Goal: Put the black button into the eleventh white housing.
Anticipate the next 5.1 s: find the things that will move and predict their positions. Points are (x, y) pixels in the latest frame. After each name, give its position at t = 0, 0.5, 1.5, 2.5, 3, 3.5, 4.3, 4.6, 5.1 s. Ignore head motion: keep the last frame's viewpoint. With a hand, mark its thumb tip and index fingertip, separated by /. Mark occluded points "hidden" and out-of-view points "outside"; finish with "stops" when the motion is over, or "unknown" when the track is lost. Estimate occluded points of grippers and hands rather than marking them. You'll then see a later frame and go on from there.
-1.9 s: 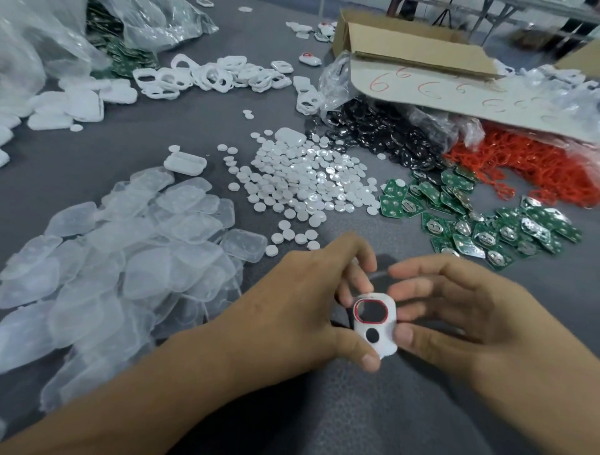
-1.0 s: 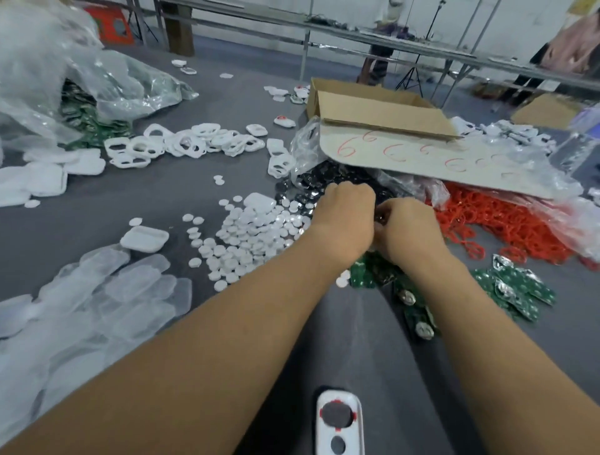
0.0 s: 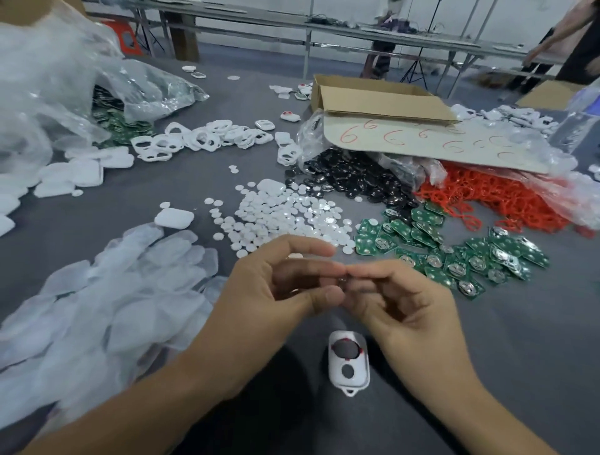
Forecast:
white housing with red ring: (349, 361) (349, 361) (349, 361) (342, 351) (347, 348) (351, 351) (344, 347) (339, 353) (331, 357)
black button: (343, 281) (345, 282) (338, 295) (341, 333) (340, 333) (345, 337) (337, 336) (330, 341) (325, 344)
left hand: (343, 298)/(338, 257) (341, 294)/(331, 245) (372, 325)/(325, 292) (364, 402)/(350, 292) (362, 404)/(352, 310) (354, 396)/(359, 325) (364, 393)/(349, 324) (366, 401)/(344, 331) (269, 273)/(269, 263)
right hand: (345, 299)/(345, 275) (345, 296)/(339, 272) (344, 317)/(340, 287) (350, 340)/(334, 322) (341, 337)/(336, 314) (348, 334)/(334, 318) (338, 342)/(335, 322) (336, 354)/(331, 326) (279, 285)/(289, 285)

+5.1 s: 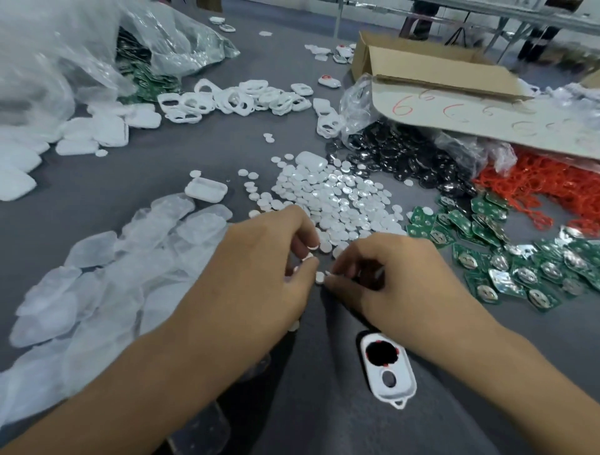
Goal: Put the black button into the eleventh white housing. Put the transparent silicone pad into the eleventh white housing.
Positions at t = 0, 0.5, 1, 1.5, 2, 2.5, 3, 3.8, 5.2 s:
small white round button: (320, 278) (359, 299) (412, 328) (391, 387) (387, 385) hidden hidden hidden hidden
left hand: (316, 263)/(320, 252) (393, 298)/(373, 271) (436, 382)/(401, 287) outside/(424, 318) outside/(417, 329) outside/(411, 349) outside/(412, 344) (424, 450)/(410, 351) (259, 259)/(268, 259)
right hand: (325, 277)/(336, 277) (384, 287)/(378, 287) (414, 332)/(420, 336) (389, 392)/(401, 396) (383, 395)/(385, 374) (398, 404)/(397, 409) (384, 390)/(395, 404) (381, 391)/(389, 388) (277, 280)/(267, 278)

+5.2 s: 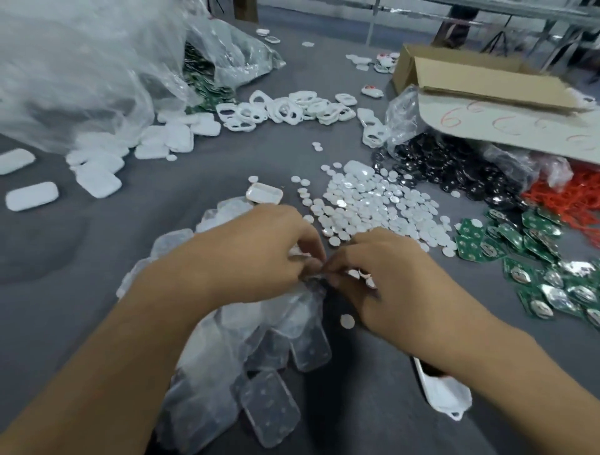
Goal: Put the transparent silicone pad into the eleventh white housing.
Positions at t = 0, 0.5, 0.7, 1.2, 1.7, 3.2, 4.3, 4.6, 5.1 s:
white housing with red ring: (442, 387) (442, 387) (442, 387) (442, 387) (446, 387) (429, 375) (427, 371) (423, 371) (430, 367)
black button: (432, 369) (432, 369) (432, 369) (432, 369) (435, 366) (424, 361) (416, 358) (416, 360) (421, 355)
transparent silicone pad: (315, 278) (457, 300) (459, 314) (466, 337) (447, 370) (428, 370) (425, 367) (419, 366) (430, 365)
left hand: (317, 262)/(324, 262) (445, 299)/(452, 275) (449, 302)/(446, 270) (510, 410)/(478, 294) (471, 439)/(485, 306) (471, 446)/(460, 354) (465, 454)/(440, 357) outside/(440, 358) (466, 429)/(459, 324)
right hand: (334, 282)/(324, 280) (489, 319)/(464, 277) (480, 342)/(463, 301) (484, 328)/(480, 326) (468, 363)/(459, 357) (453, 414)/(461, 418) (458, 370)/(454, 356) (449, 380)/(456, 378) (463, 342)/(462, 336)

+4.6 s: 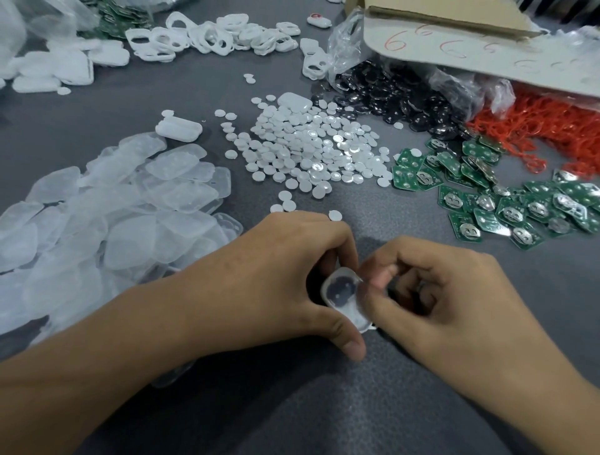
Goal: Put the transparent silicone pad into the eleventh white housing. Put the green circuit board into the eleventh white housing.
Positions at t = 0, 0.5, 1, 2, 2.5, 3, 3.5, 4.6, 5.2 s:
white housing with red ring: (347, 299) (354, 295) (354, 297) (354, 297) (354, 297) (354, 297) (354, 286) (356, 275) (361, 280)
black button: (341, 290) (346, 284) (347, 284) (347, 284) (347, 284) (347, 284) (352, 275) (356, 263) (365, 269)
transparent silicone pad: (346, 296) (354, 293) (354, 296) (354, 296) (354, 296) (354, 296) (354, 285) (356, 273) (361, 279)
white lid: (179, 129) (179, 129) (213, 123) (336, 101) (375, 222) (375, 226) (399, 251) (458, 305) (458, 305)
left hand: (377, 369)/(357, 282) (371, 345)/(379, 246) (264, 137)/(268, 129) (334, 130)/(338, 112) (369, 265)/(375, 190) (377, 258)/(376, 195) (385, 326)/(395, 223) (412, 274)/(402, 201) (382, 233)/(384, 204)
right hand: (367, 303)/(371, 299) (381, 263)/(380, 257) (350, 196)/(345, 172) (341, 142)/(345, 117) (381, 268)/(372, 193) (367, 267)/(384, 202) (386, 297)/(407, 249) (457, 240)/(467, 213) (454, 245)/(453, 226)

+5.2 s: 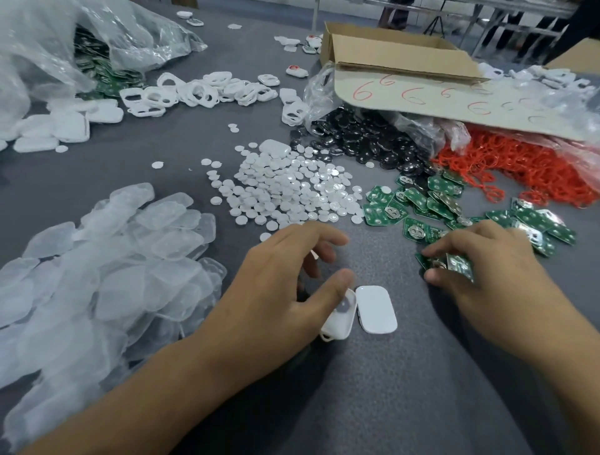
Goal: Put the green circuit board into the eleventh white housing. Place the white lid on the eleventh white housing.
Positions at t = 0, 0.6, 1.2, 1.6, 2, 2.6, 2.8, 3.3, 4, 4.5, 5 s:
green circuit board: (433, 265) (394, 283) (382, 287) (364, 279) (338, 298) (340, 307) stops
left hand: (351, 272)/(351, 246) (348, 347)/(366, 257) (361, 349)/(360, 253) (365, 361)/(357, 257) (365, 362)/(360, 256) (368, 361)/(357, 255) (367, 360)/(356, 255) (369, 362)/(354, 256) (368, 361)/(352, 262) (365, 349)/(348, 286) (366, 352)/(353, 283)
right hand: (423, 275)/(421, 258) (399, 291)/(390, 270) (377, 300)/(364, 266) (381, 285)/(368, 262) (352, 290)/(336, 269) (343, 295)/(337, 285) (341, 300)/(338, 292) (335, 328)/(339, 316) (337, 318)/(335, 306) (337, 313)/(340, 309) (343, 315)/(341, 312)

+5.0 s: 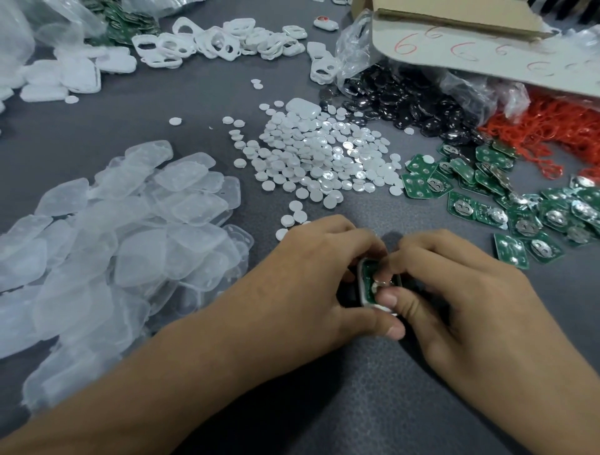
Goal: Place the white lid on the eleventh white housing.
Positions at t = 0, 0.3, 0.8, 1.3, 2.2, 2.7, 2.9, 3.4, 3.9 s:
white housing with red ring: (378, 286) (380, 286) (382, 289) (377, 287) (376, 285) (377, 285) (377, 285) (386, 255) (361, 229)
white lid: (483, 331) (483, 331) (480, 321) (447, 302) (389, 279) (384, 283) (383, 283) (390, 250) (362, 221)
left hand: (413, 336)/(396, 260) (415, 330)/(394, 266) (411, 304)/(393, 268) (394, 298)/(398, 277) (382, 309)/(389, 222) (380, 307)/(380, 225) (376, 308)/(379, 230) (377, 256)/(385, 237) (357, 229)/(360, 225)
right hand: (384, 295)/(383, 291) (398, 281)/(384, 276) (457, 358)/(435, 301) (448, 345)/(422, 281) (395, 300)/(375, 259) (381, 310)/(371, 272) (373, 311)/(369, 281) (386, 283)/(389, 235) (367, 242)/(373, 208)

